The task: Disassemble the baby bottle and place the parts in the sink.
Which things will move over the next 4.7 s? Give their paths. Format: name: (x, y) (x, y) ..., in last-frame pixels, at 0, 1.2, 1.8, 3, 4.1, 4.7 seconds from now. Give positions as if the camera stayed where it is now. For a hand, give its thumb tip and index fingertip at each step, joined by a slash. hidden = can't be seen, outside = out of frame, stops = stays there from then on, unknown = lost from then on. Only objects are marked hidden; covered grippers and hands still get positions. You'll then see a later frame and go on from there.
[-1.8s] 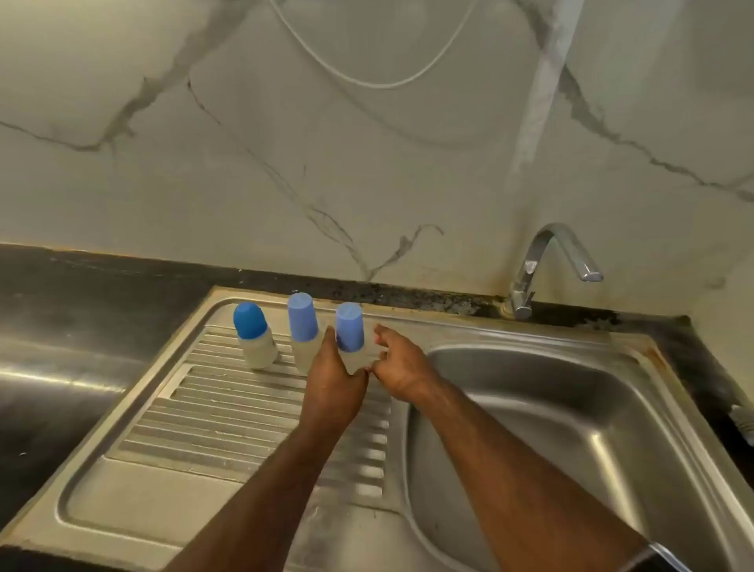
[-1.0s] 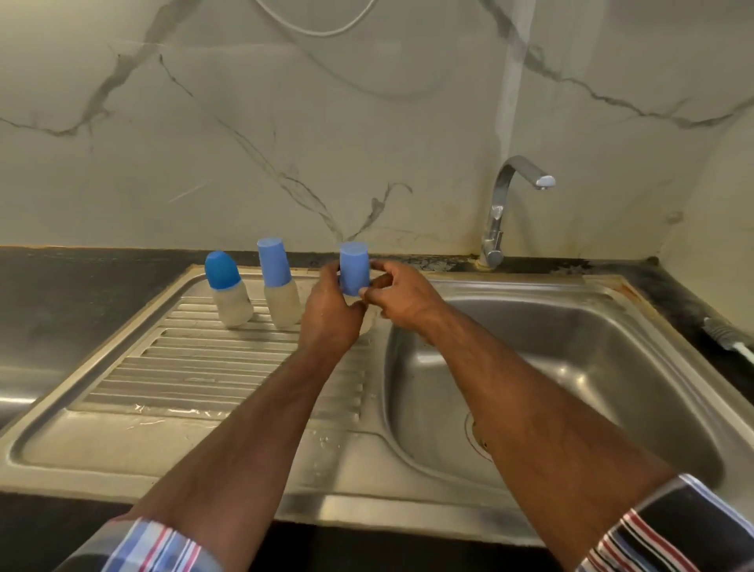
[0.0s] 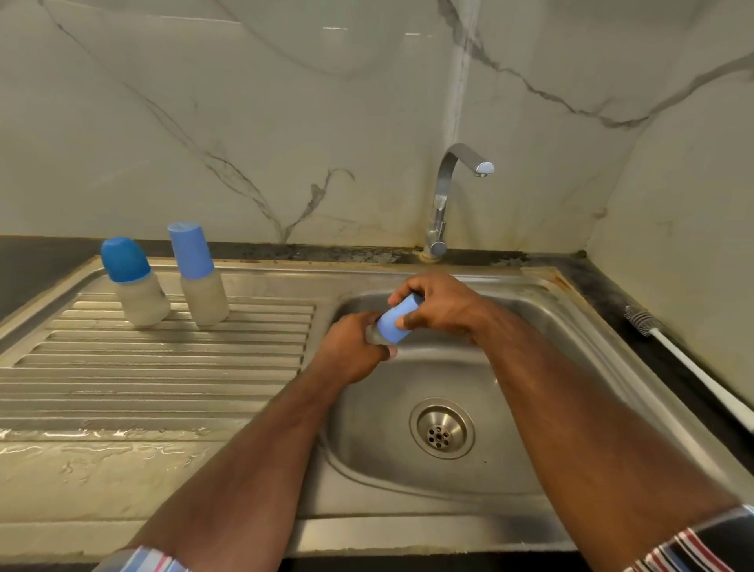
light blue bottle cap: (404, 314) (414, 312) (410, 310) (430, 336) (382, 377) (382, 377)
light blue ring with nipple: (389, 329) (398, 324) (397, 322) (378, 296) (397, 316) (400, 313)
left hand: (395, 348)/(389, 321) (404, 342)/(400, 314) (404, 340)/(397, 308) (388, 316)/(374, 296) (400, 341)/(385, 316) (408, 341)/(390, 317)
right hand: (400, 324)/(394, 306) (411, 321)/(409, 303) (395, 295)/(408, 285) (435, 355)/(431, 328) (384, 271)/(394, 303) (397, 330)/(387, 309)

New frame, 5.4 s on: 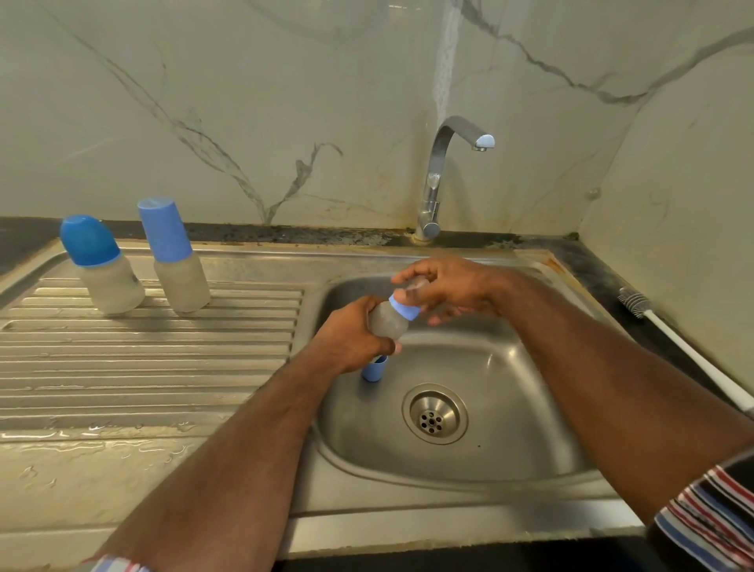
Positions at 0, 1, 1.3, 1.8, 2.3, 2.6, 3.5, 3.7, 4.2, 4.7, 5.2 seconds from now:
clear baby bottle body: (388, 322) (378, 302) (375, 301) (376, 301) (378, 303) (386, 309) (447, 342) stops
light blue ring with nipple: (406, 303) (424, 336) (410, 359) (410, 349) (410, 357) stops
left hand: (399, 348)/(386, 310) (394, 325)/(370, 290) (388, 323)/(363, 283) (388, 323)/(364, 282) (390, 321)/(366, 282) (401, 324)/(379, 287) (394, 330)/(373, 286) (394, 330)/(376, 285) (392, 325)/(370, 280) (275, 281)/(270, 263) (191, 276)/(167, 263)
right hand: (392, 302)/(392, 290) (427, 346)/(415, 329) (418, 368)/(408, 346) (414, 360)/(407, 338) (416, 352)/(401, 332) (421, 334)/(398, 309) (451, 350)/(444, 311) (447, 350)/(440, 314) (441, 334)/(442, 299) (313, 292)/(312, 259) (190, 286)/(204, 237)

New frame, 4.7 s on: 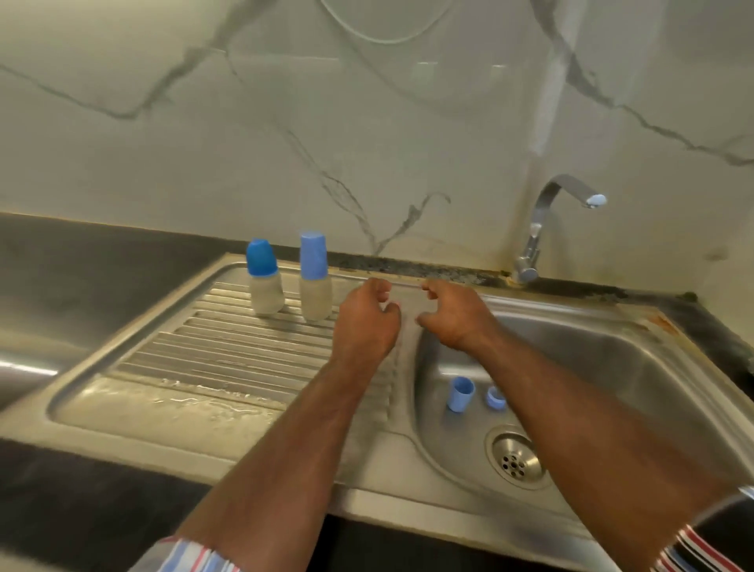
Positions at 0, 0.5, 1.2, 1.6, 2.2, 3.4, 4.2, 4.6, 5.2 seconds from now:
clear baby bottle body: (316, 298) (313, 290) (483, 346) (518, 367) (536, 381) (533, 389) (538, 385) stops
light blue bottle cap: (313, 251) (310, 250) (517, 334) (568, 361) (599, 366) (625, 450) stops
light blue ring with nipple: (315, 274) (311, 272) (495, 340) (536, 364) (556, 378) (552, 375) (563, 382) (567, 383) (573, 377)
left hand: (391, 304)/(387, 288) (326, 292)/(309, 280) (509, 365)/(496, 327) (542, 394)/(536, 356) (554, 403)/(549, 368) (549, 406)/(541, 367) (555, 410)/(546, 372) (563, 415)/(548, 379) (554, 420)/(544, 388)
right hand: (420, 317)/(420, 290) (323, 300)/(336, 262) (509, 308)/(528, 331) (548, 337)/(566, 350) (614, 388)/(583, 361) (627, 459)/(609, 422) (555, 381)/(549, 376) (565, 392)/(549, 372) (569, 389)/(551, 366)

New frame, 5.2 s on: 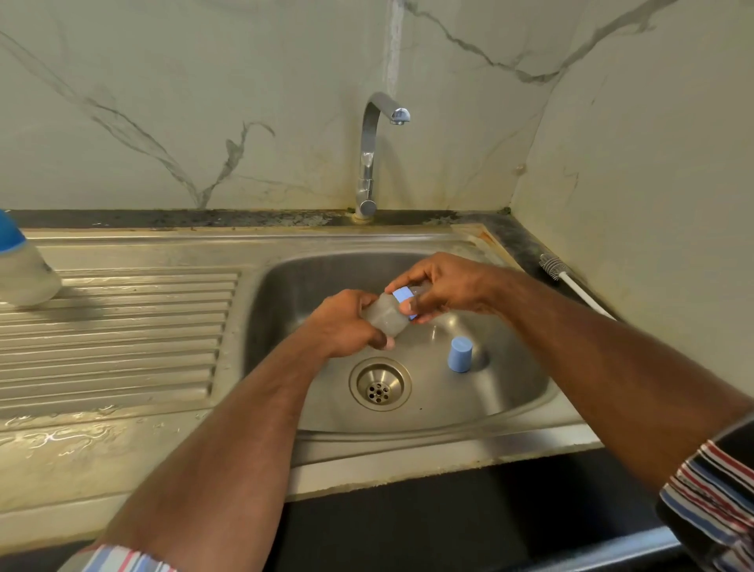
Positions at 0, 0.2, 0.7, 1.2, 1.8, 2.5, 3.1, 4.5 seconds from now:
clear baby bottle body: (385, 316) (383, 316) (383, 316) (382, 314) (378, 323) (379, 328) (386, 330) (446, 359)
light blue ring with nipple: (406, 301) (404, 296) (410, 304) (405, 297) (420, 316) (424, 355) stops
left hand: (393, 345)/(385, 317) (394, 345)/(385, 309) (391, 344)/(380, 303) (390, 340)/(378, 305) (385, 342)/(366, 310) (381, 349)/(364, 308) (392, 354)/(370, 287) (400, 346)/(388, 300)
right hand: (403, 313)/(387, 295) (407, 308)/(386, 282) (391, 296)/(393, 293) (416, 313)/(397, 292) (428, 329)/(409, 308) (429, 342)/(423, 345) (386, 324)/(378, 306) (443, 364)/(442, 322)

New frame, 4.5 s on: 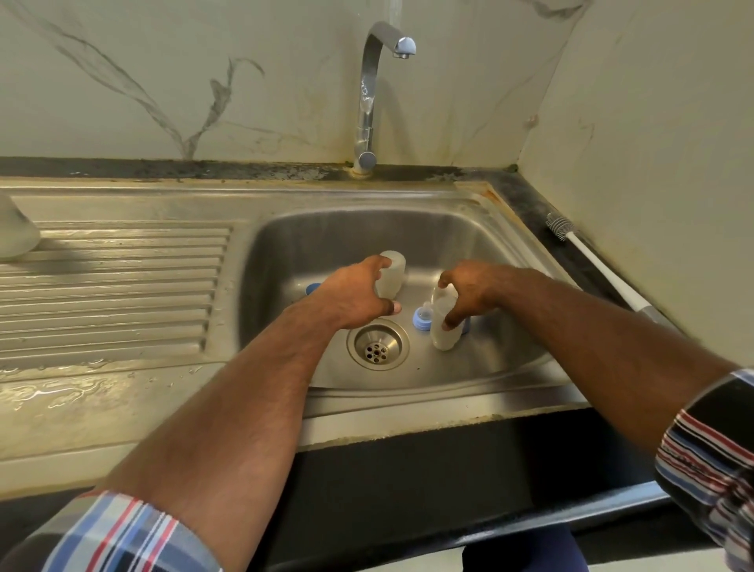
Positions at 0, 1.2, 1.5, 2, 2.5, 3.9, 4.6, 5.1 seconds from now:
wide clear baby bottle body: (17, 231) outside outside (211, 228) (308, 263) (310, 271) (304, 267) (287, 251)
dark blue domed bottle cap: hidden outside outside (204, 206) (339, 243) (332, 256) (337, 219) (295, 334)
bright blue ring with nipple: hidden outside outside (222, 222) (325, 254) (324, 267) (322, 256) (297, 233)
left hand: (399, 305)/(387, 258) (4, 245)/outside (12, 214)/outside (237, 250)/(214, 203) (348, 280)/(335, 245) (339, 290)/(328, 259) (328, 279)/(312, 245) (308, 248)/(287, 224)
right hand: (442, 325)/(442, 283) outside outside (181, 181)/(224, 196) (343, 262)/(325, 237) (320, 265)/(327, 257) (338, 219)/(342, 205) (308, 346)/(298, 319)

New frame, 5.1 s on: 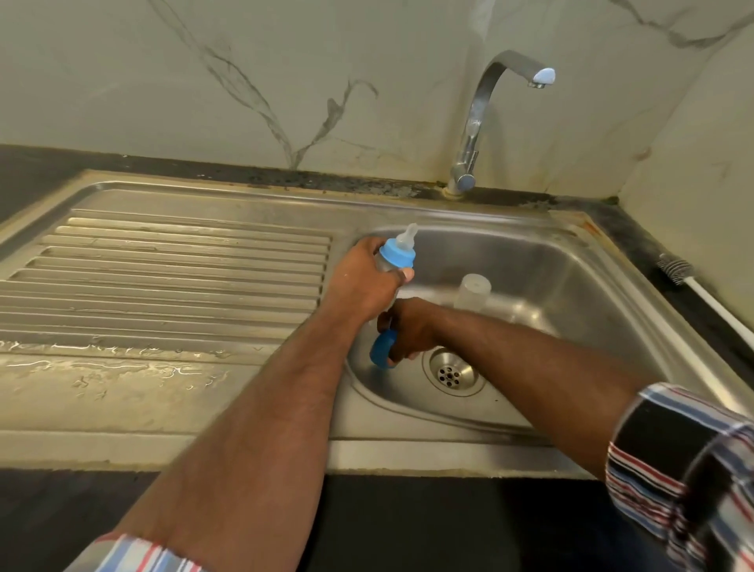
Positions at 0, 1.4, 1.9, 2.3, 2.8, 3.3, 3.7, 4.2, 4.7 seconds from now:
wide clear baby bottle body: (386, 267) (415, 288) (416, 282) (413, 282) (414, 288) (411, 269) (411, 274) (434, 299) (405, 370)
bright blue ring with nipple: (399, 250) (440, 282) (441, 274) (444, 274) (444, 269) (418, 353) (404, 372) (410, 375) (410, 375)
left hand: (410, 266)/(389, 240) (429, 311)/(419, 275) (426, 308)/(412, 267) (428, 312)/(413, 265) (422, 316)/(411, 272) (423, 291)/(396, 254) (424, 294)/(395, 256) (439, 308)/(417, 280) (417, 276)/(404, 260)
right hand: (391, 361)/(381, 333) (429, 281)/(423, 270) (430, 270)/(429, 267) (430, 264)/(432, 262) (443, 286)/(432, 264) (424, 360)/(413, 340) (407, 377)/(394, 352) (459, 322)/(449, 300) (409, 393)/(398, 349)

